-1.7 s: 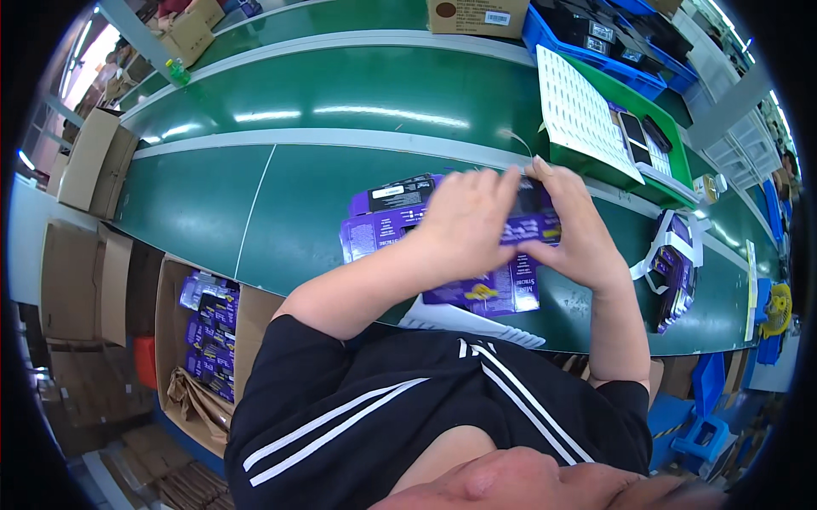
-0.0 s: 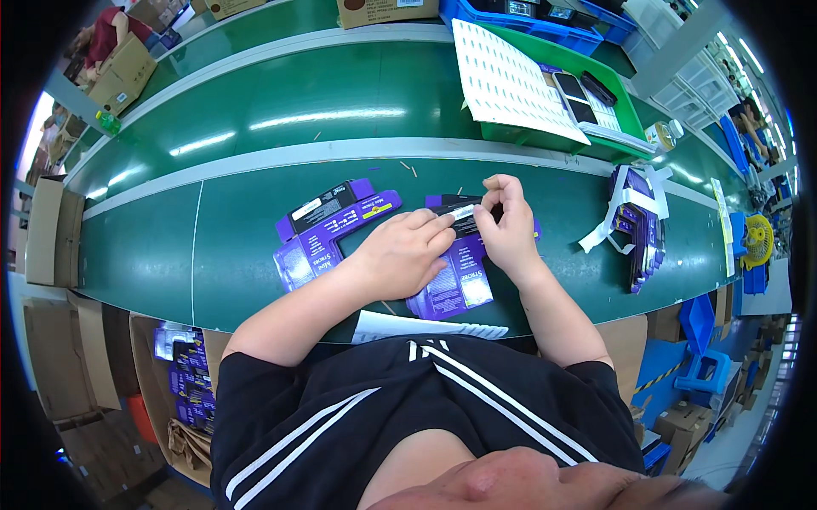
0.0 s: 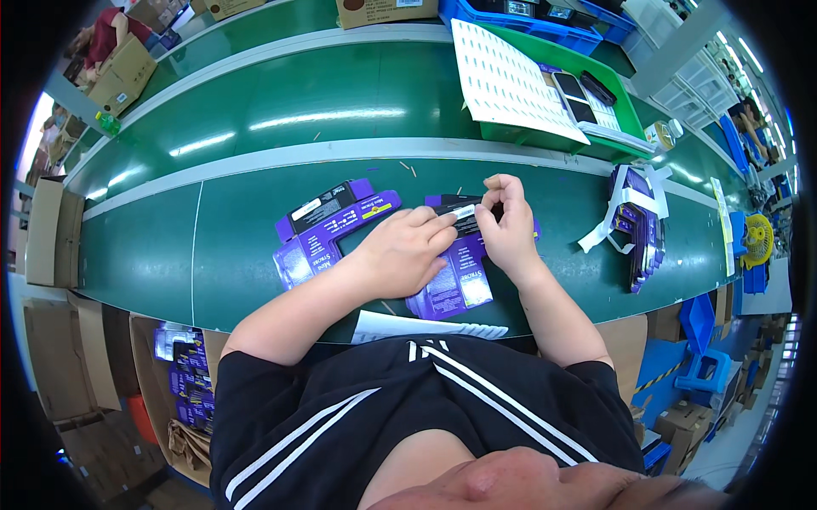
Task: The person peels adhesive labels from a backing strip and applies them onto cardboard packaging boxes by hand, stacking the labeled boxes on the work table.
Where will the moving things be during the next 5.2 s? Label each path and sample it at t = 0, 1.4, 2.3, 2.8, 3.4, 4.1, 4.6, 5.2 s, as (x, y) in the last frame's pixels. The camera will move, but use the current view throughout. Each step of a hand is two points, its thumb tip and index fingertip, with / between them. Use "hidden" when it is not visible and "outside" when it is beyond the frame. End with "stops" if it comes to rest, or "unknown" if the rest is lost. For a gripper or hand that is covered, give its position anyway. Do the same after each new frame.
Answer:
flat purple packaging box: (460, 255) (322, 232) (322, 232) (322, 232) (322, 232) (322, 232) hidden hidden
flat purple packaging box: hidden (457, 257) (457, 257) (460, 252) (462, 252) (466, 247) (382, 215) (322, 230)
small white barcode label: (462, 213) (307, 207) (307, 207) (307, 207) (307, 207) (307, 207) hidden hidden
small white barcode label: hidden hidden (504, 281) (458, 214) (454, 214) (458, 210) (391, 206) (310, 204)
small white barcode label: hidden hidden hidden (472, 171) (468, 175) (469, 172) (460, 127) (456, 210)
left hand: (444, 255)/(450, 231) (401, 339)/(401, 310) (400, 289)/(399, 279) (442, 264)/(441, 234) (441, 263)/(443, 233) (446, 252)/(449, 219) (394, 229)/(385, 151) (426, 260)/(422, 208)
right hand: (478, 210)/(484, 184) (490, 335)/(487, 311) (524, 275)/(524, 258) (475, 200)/(489, 174) (471, 201)/(483, 177) (501, 247)/(486, 184) (475, 217)/(475, 151) (473, 203)/(488, 188)

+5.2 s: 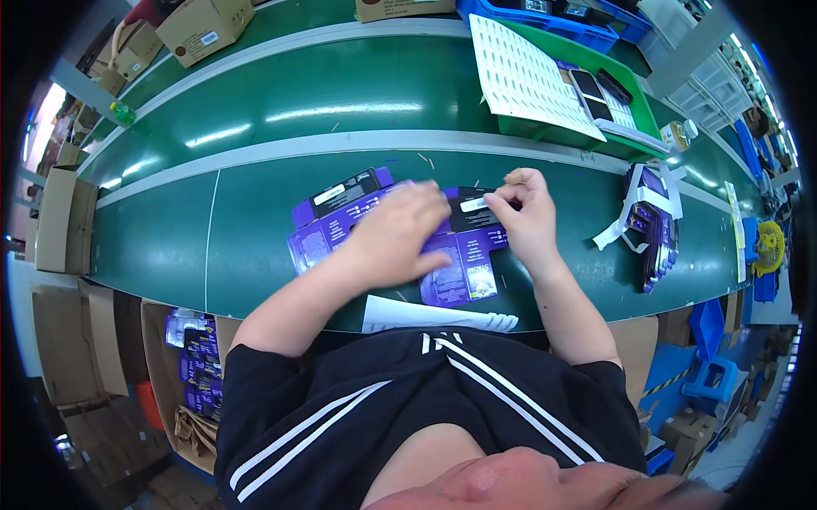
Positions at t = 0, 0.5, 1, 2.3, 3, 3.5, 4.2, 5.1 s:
flat purple packaging box: (466, 246) (471, 248) (479, 252) (336, 217) (333, 226) stops
white label backing sheet: (437, 317) (437, 317) (437, 317) (446, 304) (453, 319) (453, 324) (433, 325) (433, 325)
small white barcode label: (474, 204) (463, 210) (470, 209) (319, 199) stops
left hand: (442, 252)/(440, 201) (454, 269)/(450, 230) (468, 262)/(472, 226) (399, 254)/(392, 208) (434, 321)/(424, 315) (438, 323)/(429, 322) (446, 222)/(443, 189) (458, 264)/(450, 242)
right hand: (491, 198)/(506, 183) (480, 204)/(495, 190) (493, 200)/(502, 184) (499, 331)/(499, 309) (492, 322)/(480, 302) (484, 325)/(476, 313) (539, 269)/(542, 257) (478, 205)/(489, 177)

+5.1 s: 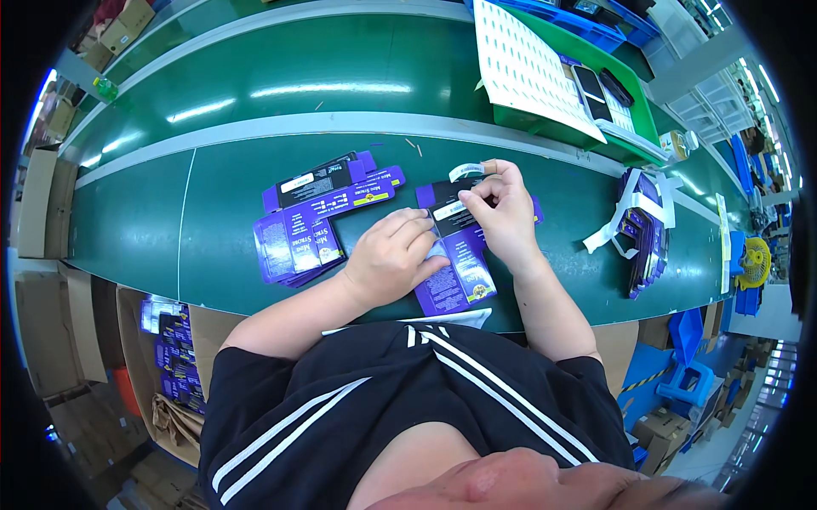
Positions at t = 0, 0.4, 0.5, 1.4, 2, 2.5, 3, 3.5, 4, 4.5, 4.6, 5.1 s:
flat purple packaging box: (460, 245) (459, 244) (460, 244) (467, 241) (456, 237) (330, 205) (316, 208) stops
small white barcode label: (448, 210) (448, 208) (449, 208) (461, 202) (462, 186) (372, 179) (297, 178) stops
small white barcode label: (465, 170) (462, 172) (460, 172) (466, 165) (463, 145) (497, 176) (460, 202) (451, 206) (449, 206) (458, 205) stops
left hand: (441, 259)/(434, 236) (441, 258)/(439, 231) (441, 258)/(441, 230) (449, 241)/(448, 213) (449, 239)/(449, 188) (332, 207)/(325, 143) (423, 262)/(431, 207) (433, 270)/(440, 232) (434, 269)/(445, 227) (440, 263)/(451, 220) (440, 264)/(451, 221) (448, 254)/(454, 214)
right hand: (466, 197)/(480, 169) (465, 197)/(478, 171) (465, 197)/(478, 171) (511, 240)/(489, 169) (502, 227)/(475, 153) (513, 171)/(520, 180) (472, 198)/(480, 200) (466, 203)/(473, 207) (464, 203)/(471, 207) (476, 192)/(480, 196) (477, 191)/(481, 194) (508, 234)/(490, 189)

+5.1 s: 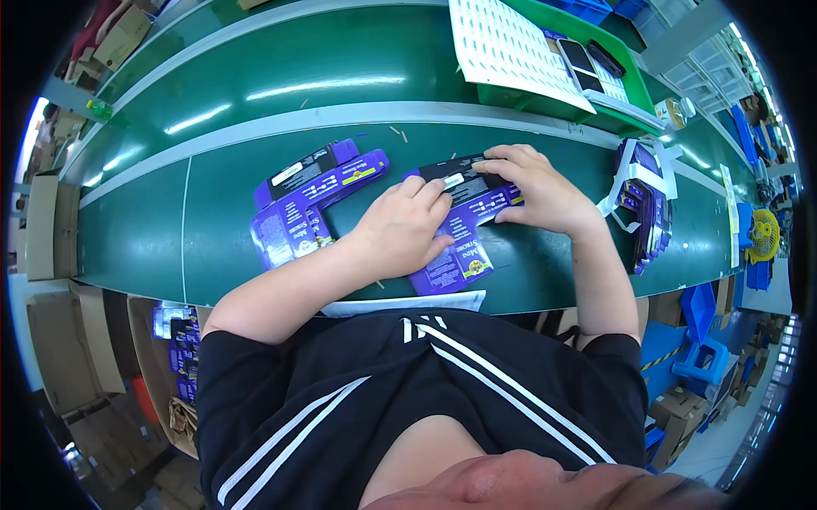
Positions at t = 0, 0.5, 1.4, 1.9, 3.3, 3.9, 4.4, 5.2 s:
flat purple packaging box: (460, 223) (348, 181) (307, 200) stops
white label backing sheet: (405, 303) (405, 303) (458, 312) (453, 306) (406, 296) stops
small white barcode label: (452, 181) (391, 175) (286, 171) stops
small white barcode label: hidden hidden hidden (482, 331) (436, 178) (439, 177) (442, 176) (450, 184)
left hand: (443, 237)/(447, 196) (363, 184)/(358, 110) (438, 315)/(431, 300) (434, 293)/(427, 283) (432, 240)/(429, 194) (433, 240)/(439, 193) (444, 235)/(450, 191) (451, 245)/(447, 200)
right hand: (504, 214)/(483, 169) (494, 207)/(469, 127) (489, 304)/(474, 286) (497, 333)/(493, 330) (454, 171)/(463, 149) (462, 171)/(465, 149) (469, 164)/(471, 146) (472, 183)/(467, 176)

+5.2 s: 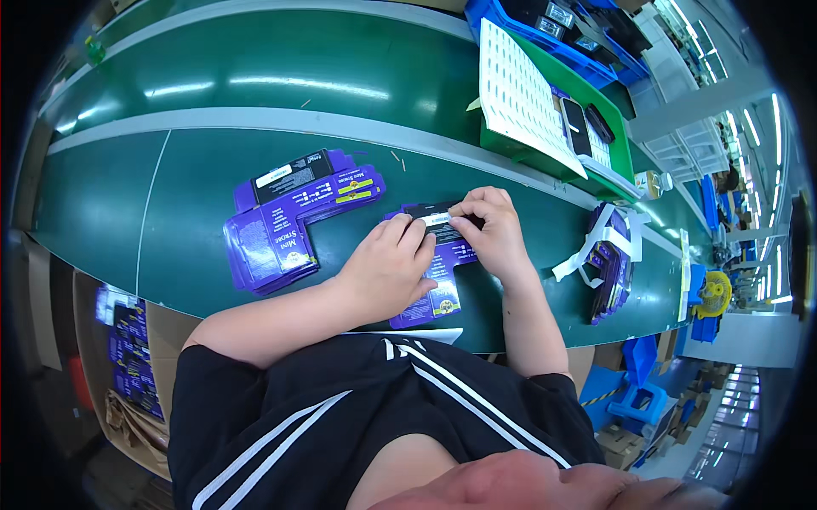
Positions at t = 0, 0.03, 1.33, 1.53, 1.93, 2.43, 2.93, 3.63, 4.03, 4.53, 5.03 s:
flat purple packaging box: (440, 259) (441, 258) (440, 257) (440, 257) (439, 258) (441, 258) (443, 258) (354, 226) (295, 205) hidden hidden
stack of flat purple boxes: (285, 217) (285, 217) (285, 217) (285, 217) (285, 217) (285, 217) (285, 217) (285, 217) (297, 212) (244, 184) (233, 214)
left hand: (428, 280)/(432, 236) (428, 280)/(432, 236) (434, 280)/(430, 236) (435, 279)/(430, 236) (433, 281)/(431, 237) (429, 279)/(432, 237) (432, 277)/(433, 239) (374, 169)/(362, 130) (304, 179)/(292, 161) (234, 193)/(235, 164) (234, 251)/(201, 204)
right hand: (456, 222)/(452, 214) (456, 222)/(453, 214) (455, 219)/(453, 223) (458, 216)/(454, 223) (459, 214)/(460, 216) (456, 216)/(458, 213) (461, 217)/(476, 208) (420, 223)/(432, 181) (300, 262)/(316, 245) (275, 233)/(279, 190) (291, 244)/(264, 206)

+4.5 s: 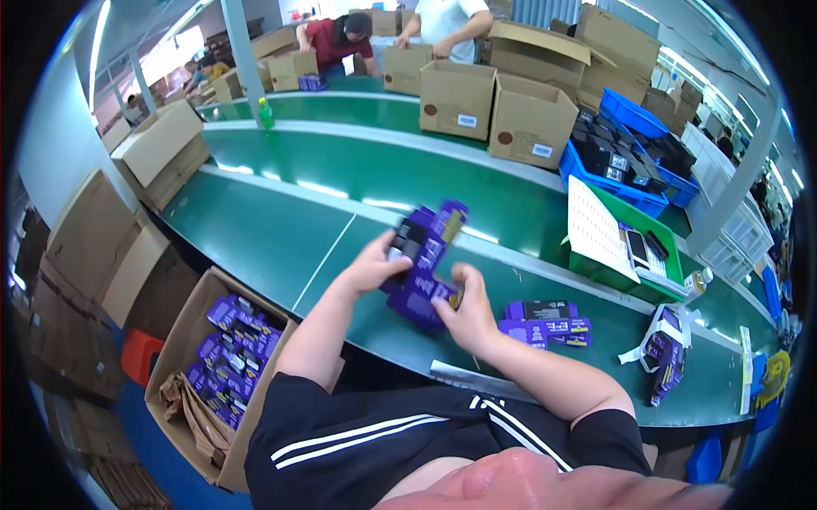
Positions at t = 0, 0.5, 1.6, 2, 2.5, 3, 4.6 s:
stack of flat purple boxes: (424, 265) (422, 279) (358, 255) (324, 273) (198, 354) (215, 349) (217, 357)
left hand: (414, 269)/(413, 253) (401, 307)/(386, 269) (288, 297)/(350, 261) (270, 314)/(318, 277) (216, 347)/(190, 346) (237, 348)/(214, 342) (241, 360)/(223, 344)
right hand: (436, 302)/(447, 276) (440, 316)/(432, 284) (381, 244)/(362, 239) (350, 262)/(331, 254) (395, 310)/(386, 287) (395, 315)/(387, 289) unknown

